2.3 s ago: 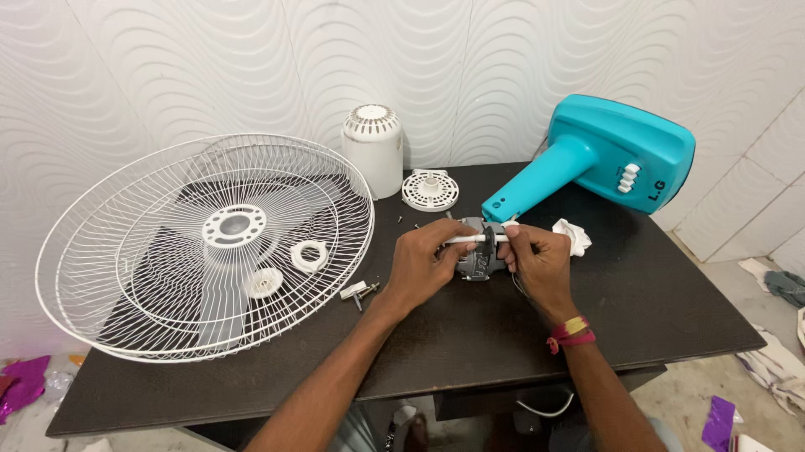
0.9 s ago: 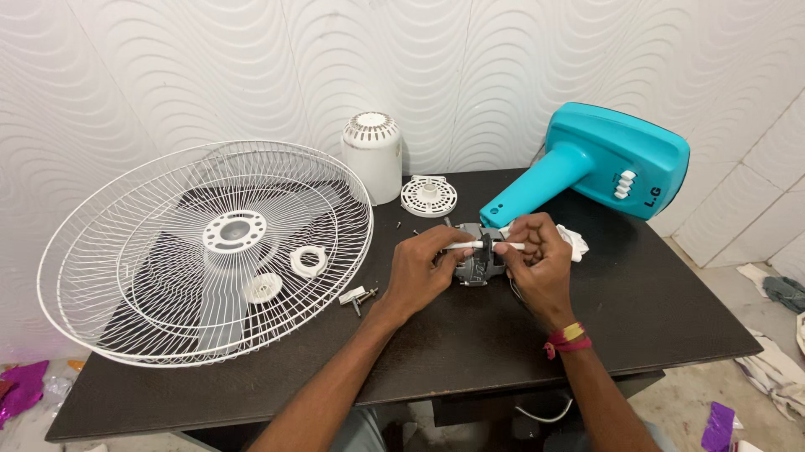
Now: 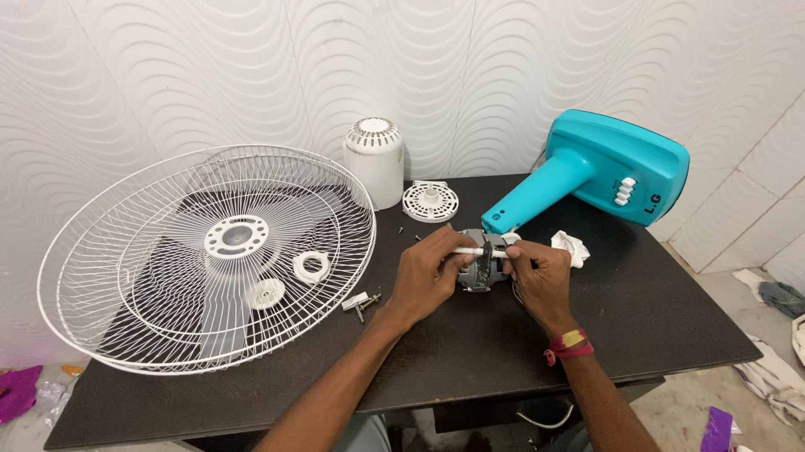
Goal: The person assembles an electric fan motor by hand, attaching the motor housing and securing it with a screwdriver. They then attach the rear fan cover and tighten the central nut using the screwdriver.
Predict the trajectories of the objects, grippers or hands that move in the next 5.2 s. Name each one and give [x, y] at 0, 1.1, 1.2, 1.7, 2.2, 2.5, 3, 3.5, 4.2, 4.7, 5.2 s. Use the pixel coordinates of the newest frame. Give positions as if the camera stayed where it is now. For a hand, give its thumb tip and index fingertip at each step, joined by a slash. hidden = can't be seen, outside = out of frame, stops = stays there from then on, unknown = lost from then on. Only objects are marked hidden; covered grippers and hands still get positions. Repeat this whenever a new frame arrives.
right hand: [507, 245]/[507, 272] [518, 247]/[510, 276] [518, 247]/[509, 275] [504, 250]/[505, 246] [498, 256]/[502, 254] [507, 239]/[499, 253] [504, 252]/[511, 237] [509, 245]/[508, 241] [503, 251]/[504, 243] [518, 237]/[502, 258] [517, 236]/[500, 242]

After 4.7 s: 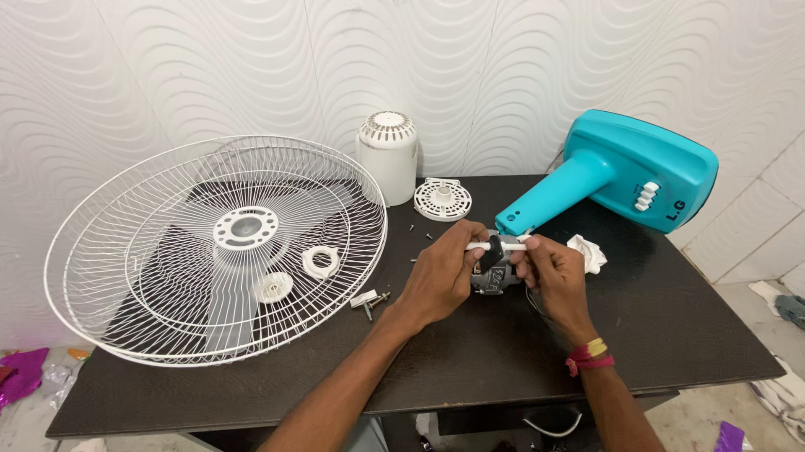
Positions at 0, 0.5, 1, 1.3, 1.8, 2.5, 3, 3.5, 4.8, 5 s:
black gearbox cover with white pin: [494, 247] [493, 246] [491, 245] [495, 254] [491, 259] [488, 259] [484, 264] [492, 259] [442, 210] [438, 223]
left hand: [481, 248]/[483, 238] [480, 245]/[482, 238] [478, 246]/[479, 238] [486, 255]/[483, 244] [481, 257]/[478, 248] [477, 257]/[476, 250] [471, 260]/[469, 260] [485, 261]/[481, 240] [425, 206]/[437, 231] [423, 204]/[423, 241]
right hand: [533, 239]/[515, 260] [533, 238]/[514, 244] [517, 251]/[512, 239] [508, 250]/[504, 246] [503, 262]/[499, 246] [493, 265]/[495, 247] [492, 276]/[493, 256] [500, 261]/[493, 237] [584, 232]/[600, 220] [590, 229]/[604, 223]

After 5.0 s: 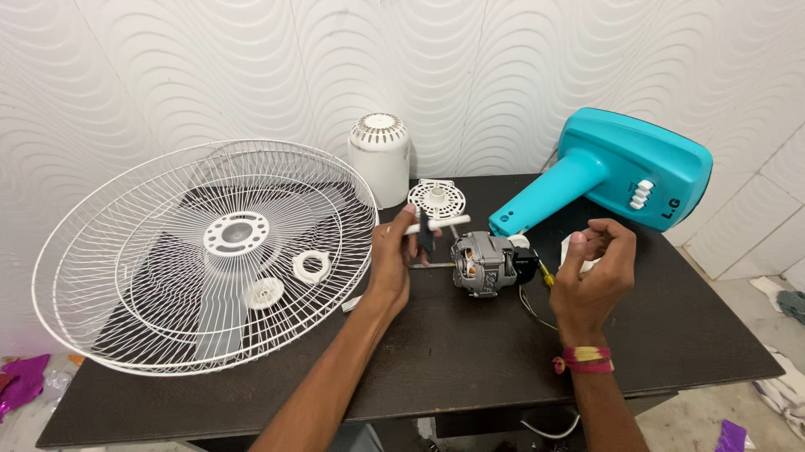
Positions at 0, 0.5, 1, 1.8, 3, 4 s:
grey metal fan motor: [485, 265] [485, 265] [485, 265] [485, 265] [494, 270] [515, 282]
black gearbox cover with white pin: [426, 229] [446, 231] [494, 270] [524, 303] [538, 298] [562, 295]
left hand: [410, 209]/[411, 248] [430, 213]/[438, 247] [487, 273]/[488, 258] [515, 314]/[506, 283] [494, 295]/[493, 252] [518, 313]/[521, 269]
right hand: [579, 232]/[593, 226] [517, 253]/[528, 227] [488, 297]/[499, 253] [507, 345]/[535, 297] [530, 342]/[556, 292] [550, 339]/[586, 287]

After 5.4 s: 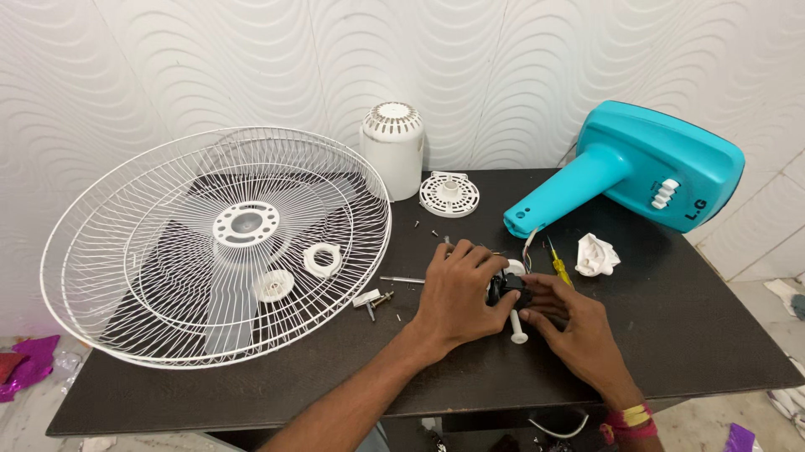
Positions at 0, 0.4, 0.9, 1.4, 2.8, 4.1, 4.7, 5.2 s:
grey metal fan motor: [484, 284] [488, 298] [498, 309] [499, 310] [479, 276] [467, 263] stops
black gearbox cover with white pin: [512, 295] [515, 320] [535, 326] [534, 327] [507, 292] [496, 279] stops
yellow-handled screwdriver: [560, 267] [560, 267] [560, 267] [560, 267] [571, 281] [593, 243] [526, 268] [523, 266]
left hand: [512, 297]/[502, 267] [521, 320]/[515, 287] [538, 335]/[529, 300] [535, 335]/[526, 301] [498, 300]/[493, 261] [487, 279]/[485, 249] stops
right hand: [525, 314]/[525, 277] [525, 327]/[534, 292] [547, 335]/[553, 308] [553, 329]/[552, 310] [552, 287]/[566, 270] [576, 242]/[574, 231] [531, 262]/[525, 258] [531, 261]/[528, 255]

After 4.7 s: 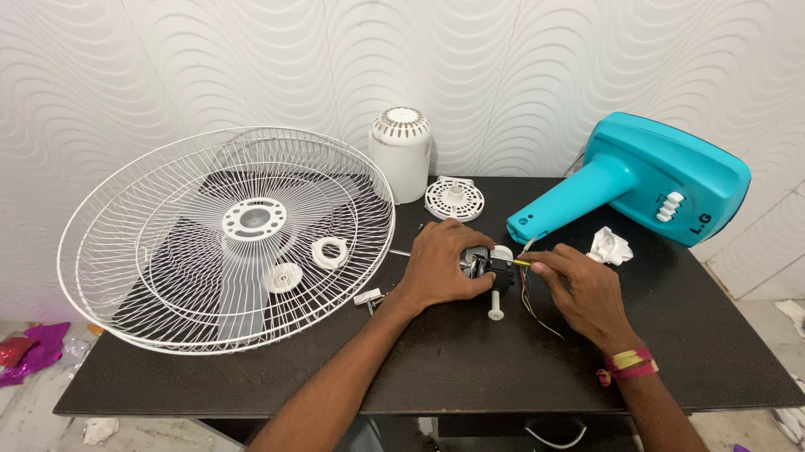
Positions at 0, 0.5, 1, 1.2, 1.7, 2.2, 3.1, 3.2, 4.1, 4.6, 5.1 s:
grey metal fan motor: [469, 262] [468, 262] [471, 262] [470, 263] [471, 264] [470, 262] [471, 263] [470, 264] [537, 288] [562, 314] [564, 312]
black gearbox cover with white pin: [499, 279] [498, 278] [499, 279] [498, 280] [498, 282] [497, 279] [499, 279] [497, 280] [561, 309] [595, 337] [598, 331]
yellow-handled screwdriver: [525, 264] [524, 262] [525, 261] [528, 260] [523, 268] [523, 265] [523, 264] [522, 264] [595, 291] [630, 309] [635, 311]
left hand: [490, 280]/[489, 251] [489, 278]/[490, 250] [488, 281]/[489, 253] [488, 281]/[490, 253] [488, 281]/[491, 254] [488, 278]/[491, 252] [489, 277]/[490, 252] [489, 279]/[490, 253] [563, 307]/[555, 276] [595, 330]/[587, 298] [597, 328]/[589, 297]
right hand: [533, 266]/[528, 262] [533, 265]/[531, 259] [534, 265]/[537, 265] [535, 267]/[538, 261] [532, 271]/[525, 268] [530, 273]/[529, 257] [532, 268]/[524, 255] [532, 270]/[526, 257] [598, 296]/[588, 282] [624, 315]/[617, 298] [628, 324]/[625, 301]

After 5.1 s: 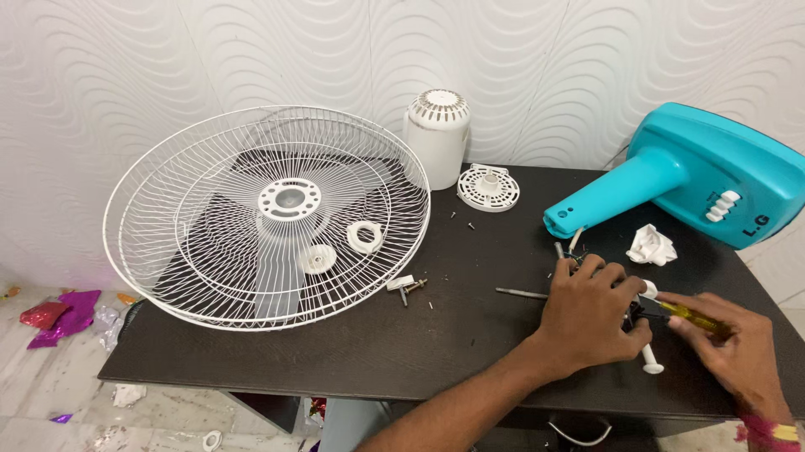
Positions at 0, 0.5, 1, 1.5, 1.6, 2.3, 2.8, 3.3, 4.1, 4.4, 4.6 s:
grey metal fan motor: [606, 309] [594, 301] [541, 283] [514, 274] stops
black gearbox cover with white pin: [644, 331] [628, 320] [570, 308] [547, 294] [547, 291] [544, 295] [544, 291] [544, 297] [541, 297] [544, 291] [543, 291]
yellow-handled screwdriver: [682, 313] [666, 306] [616, 294] [587, 282] [577, 277] [584, 279] [582, 277] [595, 279] [594, 279] [581, 279] [584, 279]
left hand: [643, 328]/[636, 295] [624, 321]/[617, 287] [578, 309]/[566, 276] [548, 295]/[538, 265] [550, 291]/[536, 262] [551, 296]/[536, 265] [549, 292]/[535, 261] [549, 298]/[537, 267] [546, 298]/[534, 268] [548, 292]/[535, 261] [548, 289]/[533, 260]
right hand: [670, 325]/[667, 301] [661, 314]/[659, 302] [611, 300]/[610, 289] [577, 289]/[571, 268] [579, 288]/[568, 263] [588, 283]/[597, 279] [599, 271]/[586, 276] [589, 288]/[593, 281] [589, 285]/[595, 290] [593, 275]/[583, 286] [581, 284]/[583, 282]

